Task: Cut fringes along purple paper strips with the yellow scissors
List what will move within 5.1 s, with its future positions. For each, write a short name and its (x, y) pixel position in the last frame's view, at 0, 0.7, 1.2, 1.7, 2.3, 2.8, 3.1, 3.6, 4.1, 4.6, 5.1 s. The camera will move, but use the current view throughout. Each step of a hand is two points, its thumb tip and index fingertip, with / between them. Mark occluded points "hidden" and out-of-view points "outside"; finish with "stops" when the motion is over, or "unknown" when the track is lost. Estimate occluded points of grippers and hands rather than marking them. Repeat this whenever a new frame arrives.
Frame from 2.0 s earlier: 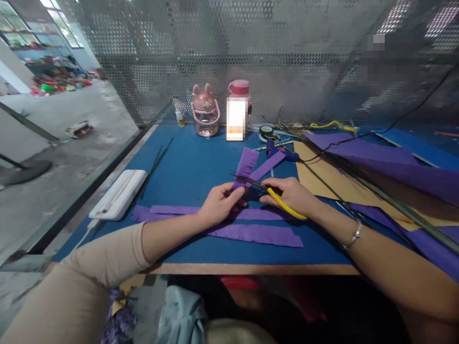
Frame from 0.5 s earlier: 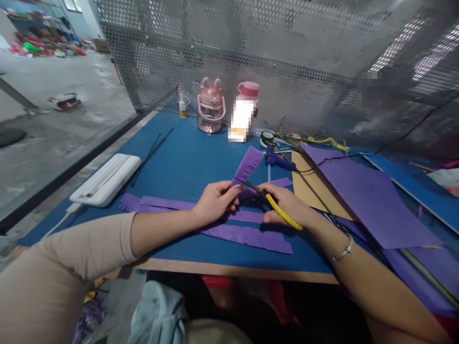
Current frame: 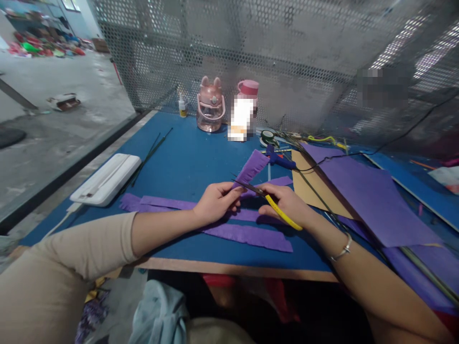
yellow-handled scissors: (265, 196) (266, 196) (266, 196) (268, 188) (262, 187) (259, 188) stops
purple paper strip: (242, 179) (240, 178) (240, 179) (243, 172) (230, 164) (234, 165) (235, 165) (237, 168) (236, 168) (235, 165) (235, 164)
left hand: (245, 188)/(243, 198) (244, 185)/(241, 196) (244, 188)/(244, 197) (243, 180)/(242, 187) (231, 171)/(230, 177) (234, 171)/(230, 184) (235, 174)/(232, 181) (237, 173)/(232, 184) (236, 172)/(231, 187) (234, 171)/(235, 178) (234, 170)/(234, 177)
right hand: (254, 211)/(254, 197) (256, 222)/(254, 192) (254, 217)/(254, 194) (256, 197)/(258, 188) (251, 192)/(259, 196) (247, 202)/(248, 192) (243, 204)/(244, 186) (245, 202)/(243, 187) (243, 200)/(244, 192) (248, 205)/(244, 187) (252, 209)/(244, 187)

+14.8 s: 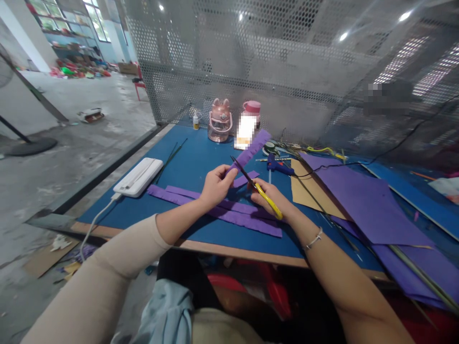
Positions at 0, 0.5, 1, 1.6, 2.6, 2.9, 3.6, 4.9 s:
yellow-handled scissors: (257, 186) (258, 188) (259, 188) (257, 184) (259, 194) stops
purple paper strip: (240, 162) (242, 166) (239, 170) (236, 171) (239, 177) stops
left hand: (237, 169)/(235, 179) (240, 171)/(238, 179) (239, 172)/(238, 177) (241, 174)/(239, 182) (239, 182)/(237, 193) (242, 185)/(237, 200) (240, 180)/(237, 190) (241, 183)/(238, 192)
right hand: (248, 195)/(248, 190) (248, 194)/(249, 192) (249, 192)/(255, 196) (248, 192)/(252, 191) (250, 212)/(248, 193) stops

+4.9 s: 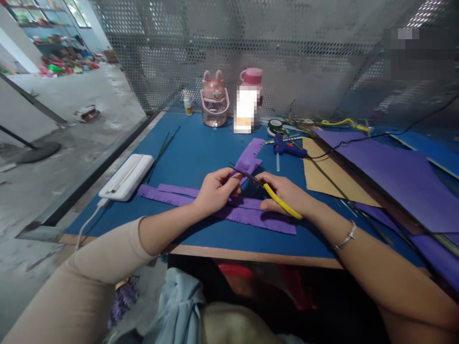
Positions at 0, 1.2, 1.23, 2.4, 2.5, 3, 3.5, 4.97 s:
right hand: (256, 209)/(253, 186) (255, 206)/(253, 185) (255, 205)/(253, 186) (254, 204)/(253, 187) (253, 201)/(255, 188) (255, 191)/(258, 185) (254, 205)/(254, 183) (254, 197)/(255, 186)

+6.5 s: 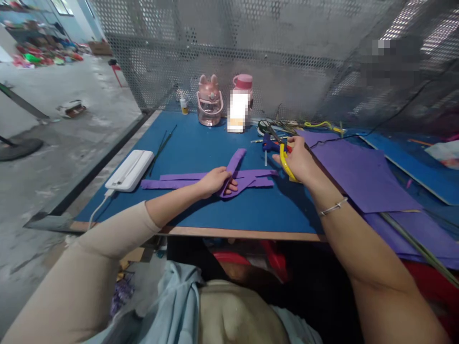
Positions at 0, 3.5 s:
purple paper strip: (228, 178) (211, 176)
narrow purple paper strip: (202, 176) (222, 174)

